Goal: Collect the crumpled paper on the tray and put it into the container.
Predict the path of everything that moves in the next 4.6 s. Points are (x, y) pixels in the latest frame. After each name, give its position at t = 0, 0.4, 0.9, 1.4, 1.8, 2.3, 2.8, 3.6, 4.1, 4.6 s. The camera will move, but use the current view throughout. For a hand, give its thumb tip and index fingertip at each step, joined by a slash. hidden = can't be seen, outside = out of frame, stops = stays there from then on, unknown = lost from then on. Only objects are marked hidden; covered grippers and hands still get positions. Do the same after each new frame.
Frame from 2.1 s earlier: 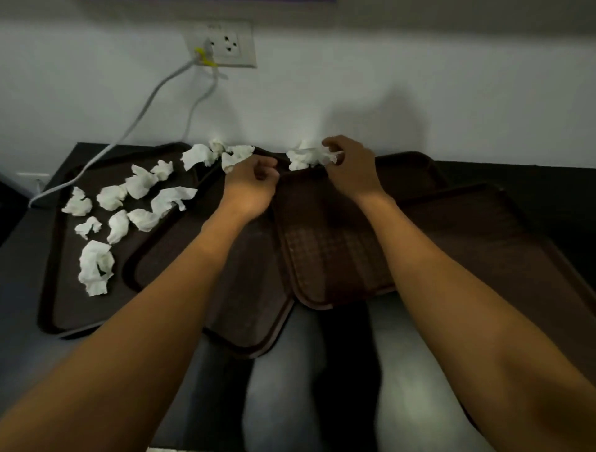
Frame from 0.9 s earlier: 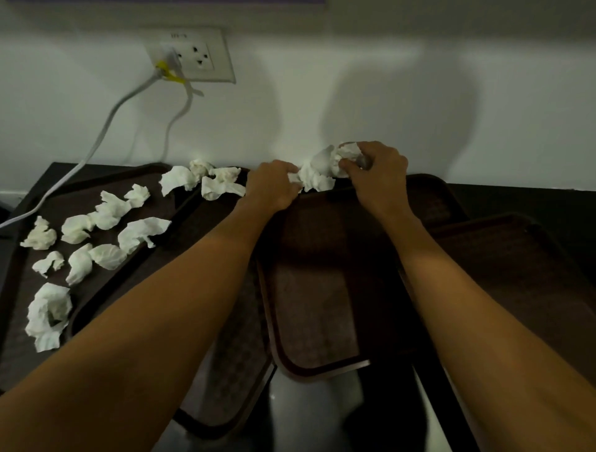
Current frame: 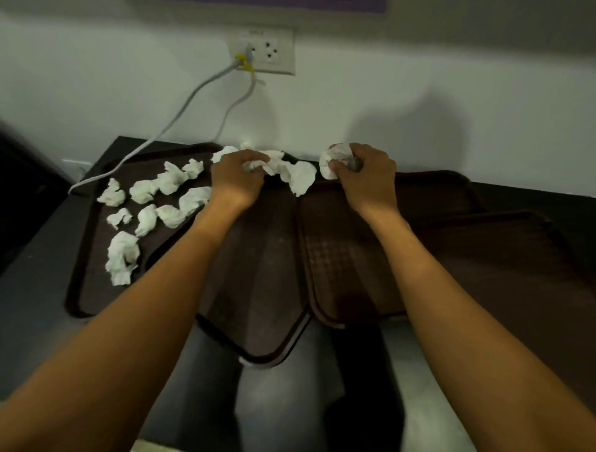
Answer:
crumpled white paper wad: (336, 160) (210, 201) outside outside outside (116, 422) hidden hidden hidden hidden
long crumpled white paper: (292, 173) (159, 225) outside outside outside outside (107, 451) hidden hidden hidden
left hand: (258, 170)/(270, 162) (140, 232)/(134, 222) outside outside outside outside (92, 451)/(89, 445) outside outside outside
right hand: (331, 161)/(338, 150) (203, 205)/(216, 207) outside outside outside (117, 428)/(114, 419) (141, 425)/(138, 405) (100, 444)/(99, 421) outside outside

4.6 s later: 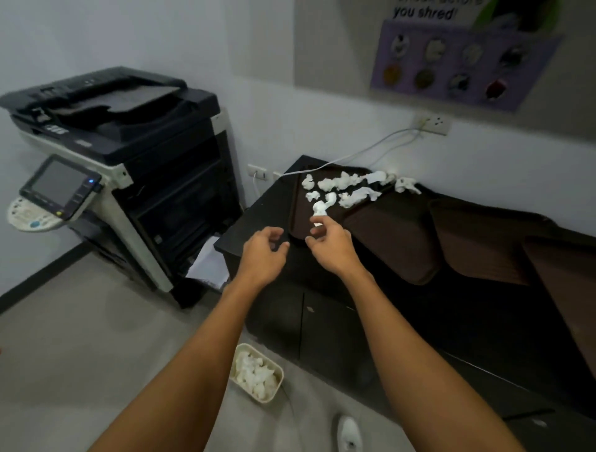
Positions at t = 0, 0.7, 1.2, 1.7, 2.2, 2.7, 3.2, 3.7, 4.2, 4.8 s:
large crumpled white paper: (319, 210) (319, 210) (324, 209) (314, 207) (304, 204) (291, 210) (247, 255) (214, 314) (228, 360) (243, 374)
narrow crumpled white paper: (331, 199) (331, 199) (331, 199) (331, 199) (330, 199) (316, 192) (271, 238) (243, 295) (259, 342) (274, 366)
left hand: (286, 243)/(281, 229) (327, 201)/(321, 193) (332, 213)/(322, 196) (318, 198)/(315, 192) (309, 193)/(305, 189) (293, 198)/(292, 195) (247, 241)/(247, 238) (213, 304)/(210, 297) (229, 356)/(228, 352) (243, 366)/(240, 364)
right hand: (308, 239)/(311, 221) (357, 201)/(357, 188) (351, 197)/(348, 189) (339, 193)/(334, 181) (332, 199)/(325, 197) (316, 193)/(313, 187) (268, 240)/(265, 235) (239, 299)/(239, 290) (258, 347)/(255, 341) (274, 369)/(269, 361)

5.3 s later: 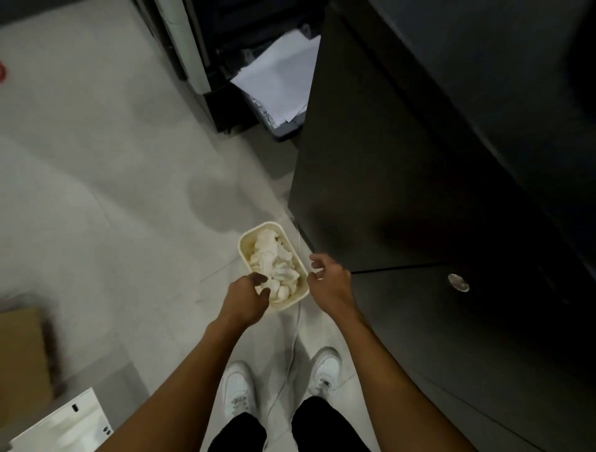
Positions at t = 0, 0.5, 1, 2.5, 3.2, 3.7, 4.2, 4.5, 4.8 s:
small crumpled white paper: outside outside outside outside outside outside outside outside (346, 141)
crumpled white paper ball: outside outside outside outside outside outside outside outside (454, 177)
left hand: (268, 290)/(265, 279) (264, 234)/(265, 217) unknown
right hand: (311, 275)/(311, 257) (321, 251)/(317, 218) unknown

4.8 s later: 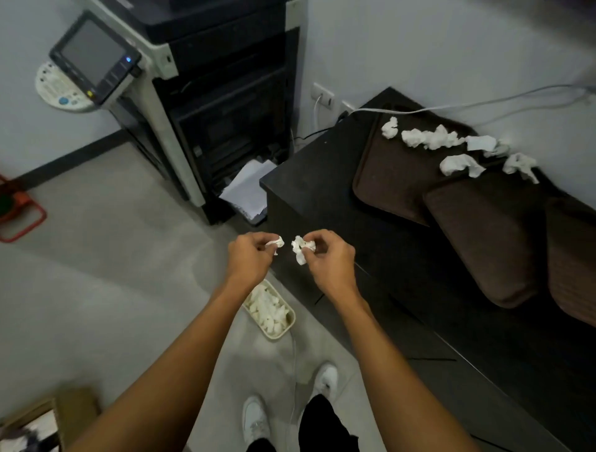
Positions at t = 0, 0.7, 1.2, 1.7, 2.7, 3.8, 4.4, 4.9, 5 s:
small crumpled white paper: (276, 243) (255, 302) (251, 309) (265, 324) hidden hidden hidden hidden hidden
crumpled white paper ball: (302, 248) (282, 297) (277, 317) hidden hidden hidden hidden hidden hidden
elongated crumpled white paper: (461, 165) (461, 165) (461, 165) (461, 165) (461, 165) (461, 165) (463, 167) (477, 133) (475, 133)
left hand: (277, 244)/(280, 238) (253, 302)/(256, 299) (249, 309)/(251, 307) (265, 326)/(261, 320) (300, 186)/(287, 173) (474, 155)/(468, 146) (453, 169)/(463, 170) (477, 139)/(471, 142) (475, 139)/(469, 141)
right hand: (306, 251)/(305, 242) (283, 300)/(282, 294) (277, 322)/(278, 311) (296, 314)/(294, 307) (329, 205)/(338, 187) (526, 170)/(533, 156) (529, 183)/(536, 170) (511, 171)/(517, 163) (503, 173)/(510, 164)

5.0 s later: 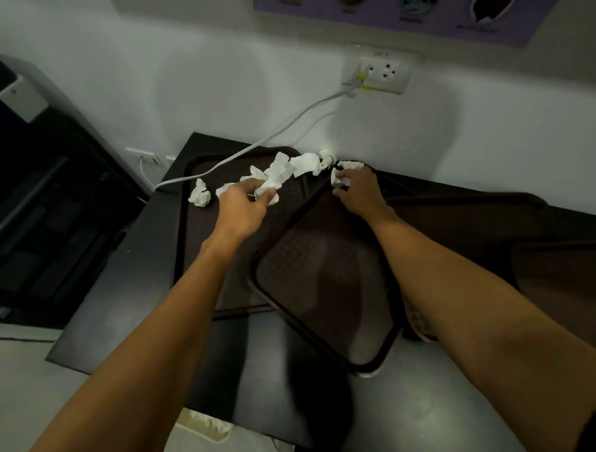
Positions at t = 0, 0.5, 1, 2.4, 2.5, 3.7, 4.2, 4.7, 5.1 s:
elongated crumpled white paper: (276, 174) (270, 182) (249, 215) (104, 434) (119, 435) (211, 418) hidden hidden hidden
folded crumpled white paper: (339, 178) (335, 186) (300, 222) (142, 429) (160, 425) hidden hidden hidden hidden
left hand: (272, 189)/(271, 190) (265, 197)/(264, 197) (240, 235)/(243, 236) outside outside (203, 432)/(200, 422) (170, 450)/(173, 440) outside outside/(16, 424)
right hand: (334, 193)/(338, 178) (330, 189)/(337, 184) (291, 231)/(299, 214) (137, 447)/(136, 428) (154, 440)/(154, 423) (225, 410)/(221, 396) (192, 431)/(190, 413) outside/(107, 431) (97, 429)/(94, 388)

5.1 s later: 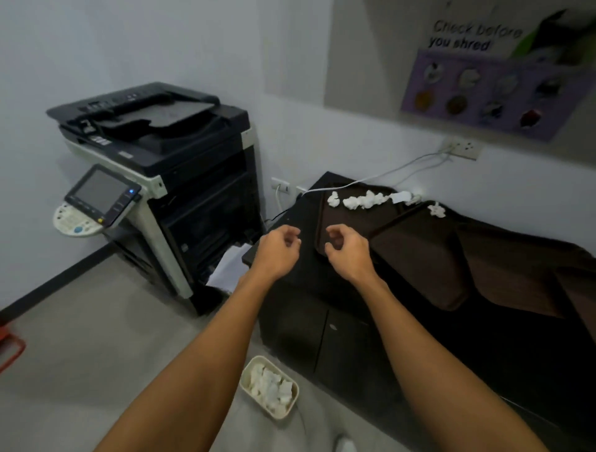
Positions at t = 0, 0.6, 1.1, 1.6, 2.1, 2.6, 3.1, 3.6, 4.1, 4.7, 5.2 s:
small crumpled white paper ball: (437, 210) (437, 210) (437, 210) (434, 210) (450, 207) (453, 208) (433, 203) (388, 212) (290, 270) (261, 334) (253, 358)
small twisted white paper wad: (416, 198) (416, 198) (416, 198) (416, 198) (419, 198) (419, 199) (400, 197) (349, 216) (261, 281) (239, 348) (233, 367)
left hand: (298, 240)/(298, 232) (403, 198)/(400, 187) (424, 198)/(421, 191) (421, 200)/(420, 195) (425, 196)/(427, 191) (421, 192)/(424, 190) (404, 193)/(407, 190) (351, 215)/(353, 206) (260, 283)/(261, 274) (238, 343)/(237, 339) (230, 365)/(228, 362)
right hand: (327, 246)/(328, 230) (432, 212)/(436, 198) (448, 207)/(450, 200) (435, 213)/(435, 206) (452, 206)/(453, 203) (453, 208)/(455, 203) (433, 203)/(434, 198) (387, 214)/(389, 206) (289, 275)/(287, 267) (260, 338)/(259, 330) (251, 362)/(252, 354)

